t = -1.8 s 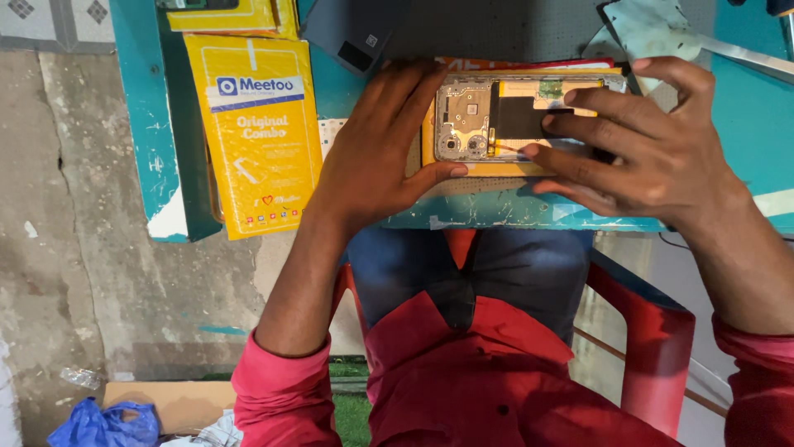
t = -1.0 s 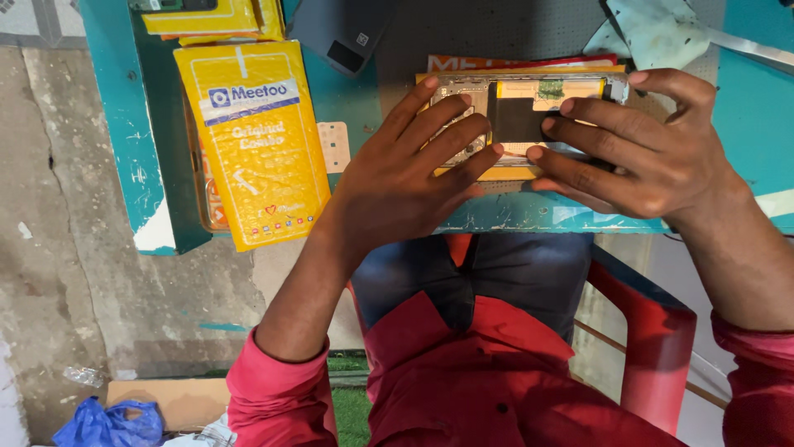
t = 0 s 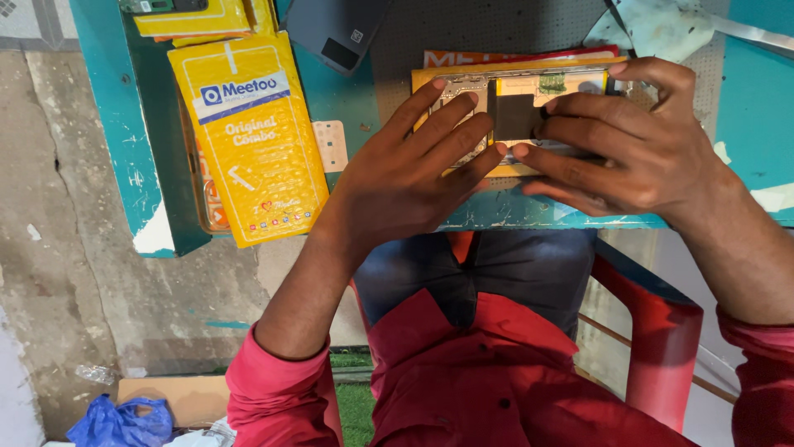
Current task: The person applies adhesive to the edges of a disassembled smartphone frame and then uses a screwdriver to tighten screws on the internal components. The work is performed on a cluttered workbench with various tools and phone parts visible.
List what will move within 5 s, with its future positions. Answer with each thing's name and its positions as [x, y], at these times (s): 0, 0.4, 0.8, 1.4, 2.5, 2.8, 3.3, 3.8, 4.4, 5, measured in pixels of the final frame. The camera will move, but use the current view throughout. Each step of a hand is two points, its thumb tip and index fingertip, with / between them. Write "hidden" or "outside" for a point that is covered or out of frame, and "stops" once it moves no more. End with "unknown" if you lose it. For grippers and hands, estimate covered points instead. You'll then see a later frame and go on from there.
left hand: [479, 174]/[498, 142] [479, 175]/[497, 144] [472, 183]/[503, 153] [440, 199]/[417, 114] [414, 187]/[377, 116] [381, 158]/[380, 129] [420, 103]/[423, 94] [428, 91]/[423, 75] [425, 56]/[395, 55] [413, 125]/[411, 104]
right hand: [533, 181]/[532, 157] [529, 180]/[527, 156] [533, 189]/[525, 165] [552, 191]/[561, 95] [549, 184]/[591, 67] [555, 183]/[595, 69] stops

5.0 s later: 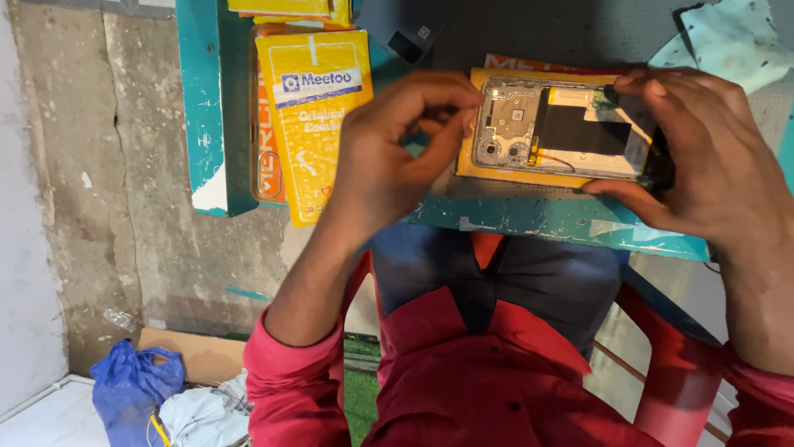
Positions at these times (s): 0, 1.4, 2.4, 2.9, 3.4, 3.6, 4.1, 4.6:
left hand: [465, 120]/[467, 99] [464, 186]/[463, 179] [461, 189]/[459, 182] [464, 186]/[458, 184] [465, 187]/[461, 179] [464, 188]/[461, 180] stops
right hand: [592, 201]/[646, 89] [552, 184]/[550, 166] [508, 177]/[515, 160] [533, 162]/[525, 152] [513, 175]/[506, 157] [499, 177]/[501, 151] [508, 167]/[513, 152] [502, 181]/[504, 154]

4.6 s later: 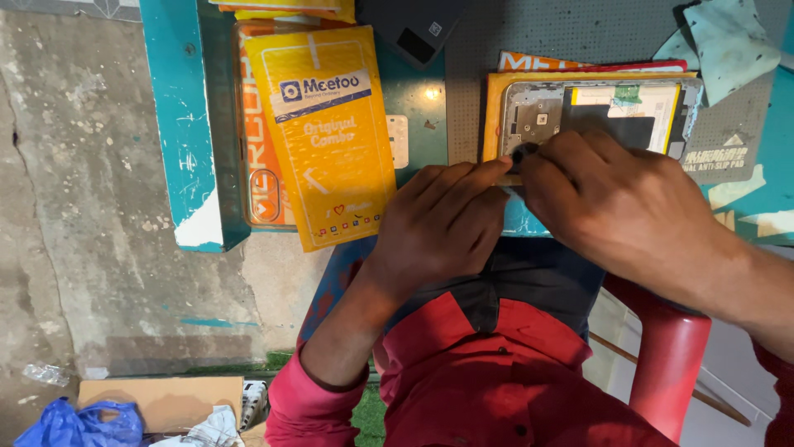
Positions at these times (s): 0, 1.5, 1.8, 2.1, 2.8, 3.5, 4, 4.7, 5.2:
left hand: [496, 199]/[491, 198] [557, 279]/[578, 281] [568, 275]/[604, 276] [508, 203]/[534, 189] [505, 187]/[505, 179] [516, 168]/[515, 160] [516, 150]/[513, 145] [513, 175]/[505, 173] [521, 170]/[511, 164]
right hand: [537, 191]/[540, 163] [554, 276]/[557, 271] [576, 275]/[579, 272] [657, 185]/[658, 187] [689, 164]/[689, 169] [684, 165]/[687, 168] [680, 168]/[685, 170] stops

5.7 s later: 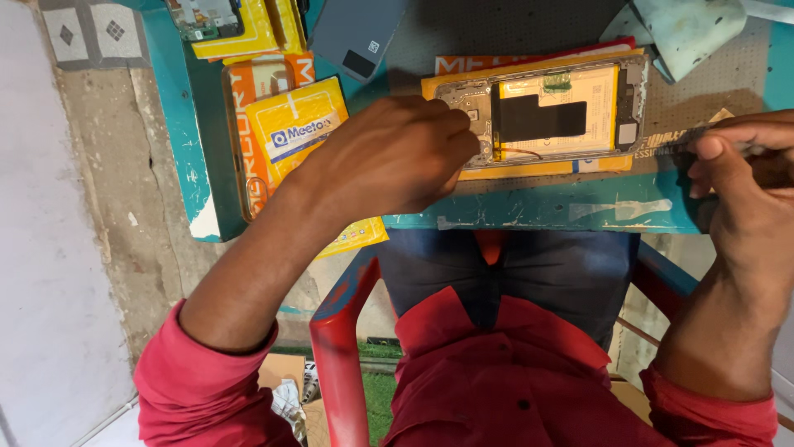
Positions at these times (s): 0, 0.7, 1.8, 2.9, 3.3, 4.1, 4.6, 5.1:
opened smartphone frame: [541, 115] [541, 115] [541, 115] [541, 115] [541, 115] [528, 105] [557, 99] [551, 118]
yellow Meetoo envelope: [298, 139] [298, 139] [298, 139] [298, 139] [298, 139] [282, 184] [276, 176] [357, 92]
stack of yellow and orange-red packets: [533, 169] [533, 169] [533, 169] [533, 169] [533, 169] [513, 157] [540, 154] [533, 173]
left hand: [450, 170]/[445, 160] [463, 176]/[444, 172] [473, 158]/[464, 152] [481, 14]/[467, 8] [473, 11]/[479, 11] [357, 168]/[231, 147] [338, 178]/[212, 138] [380, 142]/[320, 8]
right hand: [709, 148]/[717, 149] [702, 146]/[709, 147] [693, 144]/[704, 151] [544, 23]/outside [551, 12]/outside [559, 168]/[569, 26] [589, 159]/[595, 18] [572, 186]/[586, 30]

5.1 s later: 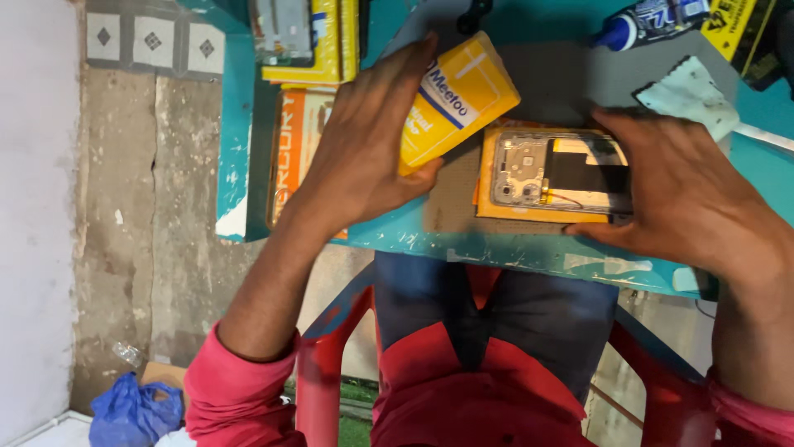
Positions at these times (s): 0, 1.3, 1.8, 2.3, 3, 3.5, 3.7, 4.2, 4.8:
yellow Meetoo envelope: [440, 112] [442, 53] [441, 42] [448, 36] [446, 19] [442, 4] outside outside [506, 7]
stack of yellow and orange-red packets: [552, 215] [581, 212] stops
left hand: [431, 164]/[427, 43] [462, 81]/[520, 27] [476, 71]/[521, 25] [484, 73]/[523, 27] [487, 82]/[547, 28] [490, 70]/[544, 19] [496, 65]/[539, 14] [511, 58]/[536, 24] [471, 42]/outside
right hand: [582, 233]/[608, 109] [595, 96]/[576, 53] [574, 105]/[560, 48] [576, 108]/[558, 55] [575, 105]/[556, 50] [576, 102]/[556, 53] [575, 101]/[556, 54] [577, 104]/[557, 55] [575, 111]/[561, 63]

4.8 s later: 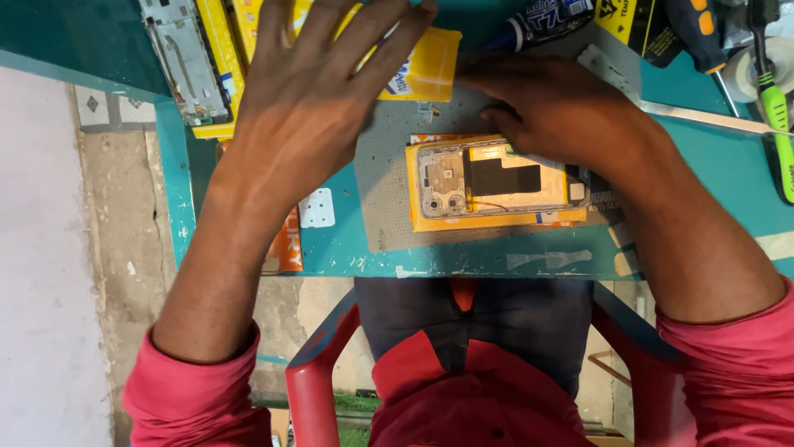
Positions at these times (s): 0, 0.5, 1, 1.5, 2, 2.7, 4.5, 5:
yellow Meetoo envelope: [366, 52] [374, 187] [338, 236] [239, 246] [263, 201] [237, 227] stops
black and orange screwdriver: [700, 30] [700, 30] [700, 30] [700, 30] [667, 29] outside hidden hidden
left hand: [352, 84]/[409, 14] [412, 188]/[390, 134] [407, 196]/[402, 204] [332, 265]/[211, 195] [301, 215]/[255, 161] [393, 120]/[410, 99] unknown
right hand: [488, 117]/[464, 75] [494, 121]/[465, 75] [487, 121]/[457, 76] [486, 119]/[456, 74] [588, 36]/[579, 31] [711, 15]/[723, 7] unknown

